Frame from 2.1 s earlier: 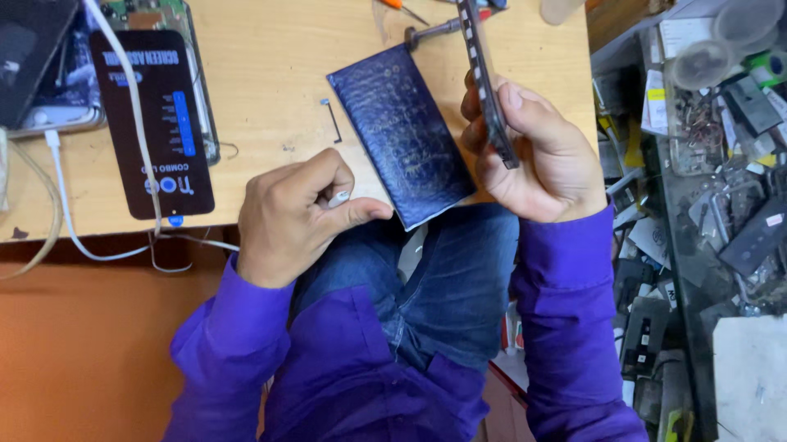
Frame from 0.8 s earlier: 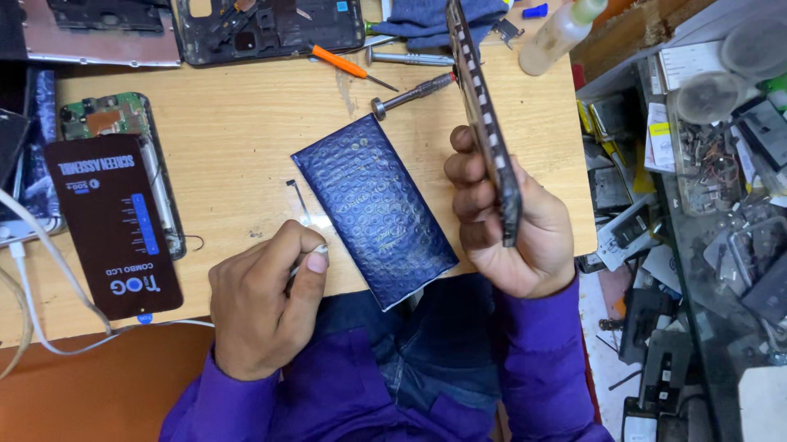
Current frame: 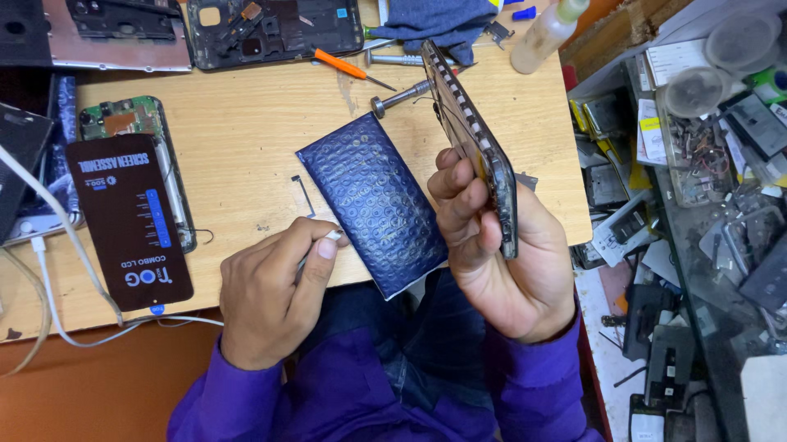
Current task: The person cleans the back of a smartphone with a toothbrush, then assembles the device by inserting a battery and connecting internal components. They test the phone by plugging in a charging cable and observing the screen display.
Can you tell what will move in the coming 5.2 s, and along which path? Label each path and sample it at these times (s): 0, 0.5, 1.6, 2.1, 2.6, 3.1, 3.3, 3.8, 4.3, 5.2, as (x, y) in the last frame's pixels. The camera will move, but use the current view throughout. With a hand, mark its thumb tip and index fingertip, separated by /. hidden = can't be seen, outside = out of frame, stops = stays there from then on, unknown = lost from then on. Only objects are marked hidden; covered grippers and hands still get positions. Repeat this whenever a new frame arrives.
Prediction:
black smartphone: (475, 145) (476, 132) (438, 138) (437, 133) (431, 134) (453, 136) (456, 138) (450, 143) (450, 147) (457, 143)
white charging cable: (330, 238) (328, 229) (362, 228) (358, 227) (355, 230) (357, 244) stops
left hand: (332, 235)/(337, 240) (325, 232)/(325, 225) (363, 237)/(357, 234) (358, 233)/(353, 231) (357, 235)/(355, 234) (358, 249)/(335, 227) (366, 254)/(342, 235) (369, 258)/(345, 240) (380, 257)/(352, 243) (371, 244)/(357, 231)
right hand: (504, 172)/(451, 158) (449, 186)/(468, 135) (410, 184)/(436, 134) (401, 187)/(440, 131) (388, 190)/(437, 128) (396, 203)/(444, 130) (397, 204)/(445, 132) (396, 206)/(444, 134) (395, 208)/(445, 139) (399, 203)/(448, 141)

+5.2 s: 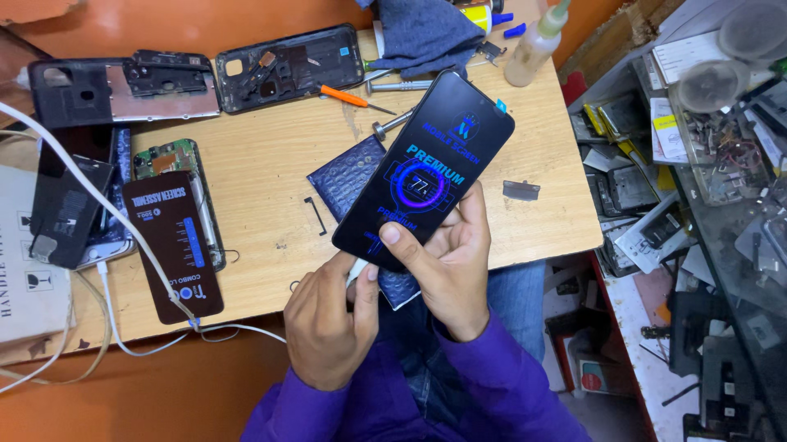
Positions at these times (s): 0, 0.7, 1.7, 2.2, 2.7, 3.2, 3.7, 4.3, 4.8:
black smartphone: (424, 172) (421, 176) (420, 177) (425, 158) (384, 215) (365, 222) (339, 223) stops
white charging cable: (357, 269) (359, 269) (359, 270) (318, 342) (195, 373) (99, 345) outside (69, 307) (91, 242)
replacement LCD screen with black printed front and white back: (173, 247) (173, 247) (173, 247) (173, 247) (173, 247) (173, 247) (160, 233) (146, 117) (155, 116)
dark blue bubble pouch: (346, 190) (346, 190) (346, 190) (346, 190) (346, 190) (340, 217) (440, 191) stops
left hand: (371, 267)/(356, 256) (370, 266)/(359, 263) (371, 265)/(359, 257) (324, 346)/(319, 332) (210, 372)/(199, 357) (175, 333)/(84, 357) (116, 323)/outside (85, 306)/(76, 299) (108, 249)/(80, 232)
right hand: (387, 228)/(429, 169) (384, 228)/(424, 171) (386, 226)/(423, 174) (403, 196)/(424, 150) (408, 253)/(397, 200) (388, 247)/(395, 195) (129, 312)/(37, 297) (58, 127)/(71, 122) (83, 121)/(96, 112)

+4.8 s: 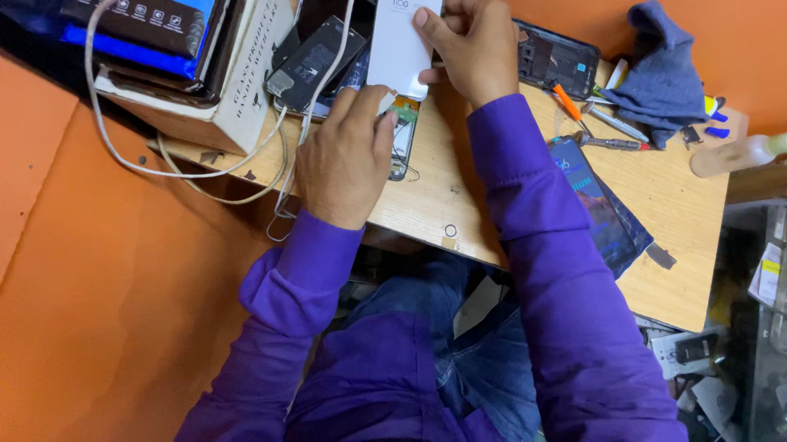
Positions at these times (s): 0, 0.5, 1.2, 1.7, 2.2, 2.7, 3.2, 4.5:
white charging cable: (385, 103) (383, 106) (377, 116) (404, 115) (404, 117) (407, 117) (405, 116) (264, 167)
replacement LCD screen with black printed front and white back: (403, 39) (432, 58) (428, 59) (424, 61) (420, 64) (420, 65) (418, 65) (411, 61)
left hand: (394, 116)/(381, 91) (397, 114)/(381, 96) (376, 124)/(367, 107) (399, 123)/(396, 110) (399, 125)/(394, 113) (402, 124)/(398, 113) (399, 123)/(395, 114) (394, 127)/(394, 112)
right hand: (424, 15)/(430, 14) (436, 98)/(432, 80) (413, 120)/(422, 110) (412, 120)/(424, 118) (409, 124)/(424, 118) (410, 124)/(424, 118) (408, 122)/(422, 117) (405, 122)/(415, 111)

